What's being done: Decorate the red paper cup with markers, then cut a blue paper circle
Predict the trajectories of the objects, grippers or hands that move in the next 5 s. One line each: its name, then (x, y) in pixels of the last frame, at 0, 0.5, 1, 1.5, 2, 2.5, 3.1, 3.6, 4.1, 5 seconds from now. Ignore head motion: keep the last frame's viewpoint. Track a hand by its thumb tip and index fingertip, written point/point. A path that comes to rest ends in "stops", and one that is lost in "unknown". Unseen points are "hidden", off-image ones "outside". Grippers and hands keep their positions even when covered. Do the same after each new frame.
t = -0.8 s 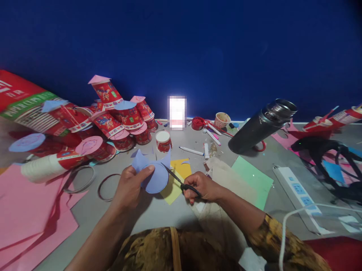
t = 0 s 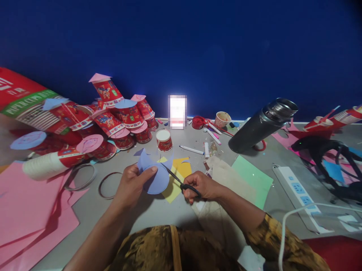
blue paper circle cutout: (156, 175) (155, 176) (156, 177) (157, 177) (157, 178) (157, 179) (155, 179) (154, 182) (155, 183) (154, 187)
left hand: (161, 167)/(157, 169) (160, 167)/(155, 170) (162, 171)/(157, 171) (163, 169)/(158, 171) (164, 169)/(159, 172) (165, 171)/(160, 171) (163, 172)/(158, 173) (163, 175)/(159, 177) (163, 177)/(160, 178) (166, 180)/(159, 181)
right hand: (180, 199)/(186, 196) (182, 198)/(187, 196) (180, 200)/(186, 197) (181, 198)/(186, 197) (180, 200)/(186, 197) (180, 200)/(186, 197) (181, 200)/(187, 197) (180, 203)/(186, 199) (181, 201)/(187, 200) (179, 206)/(187, 201)

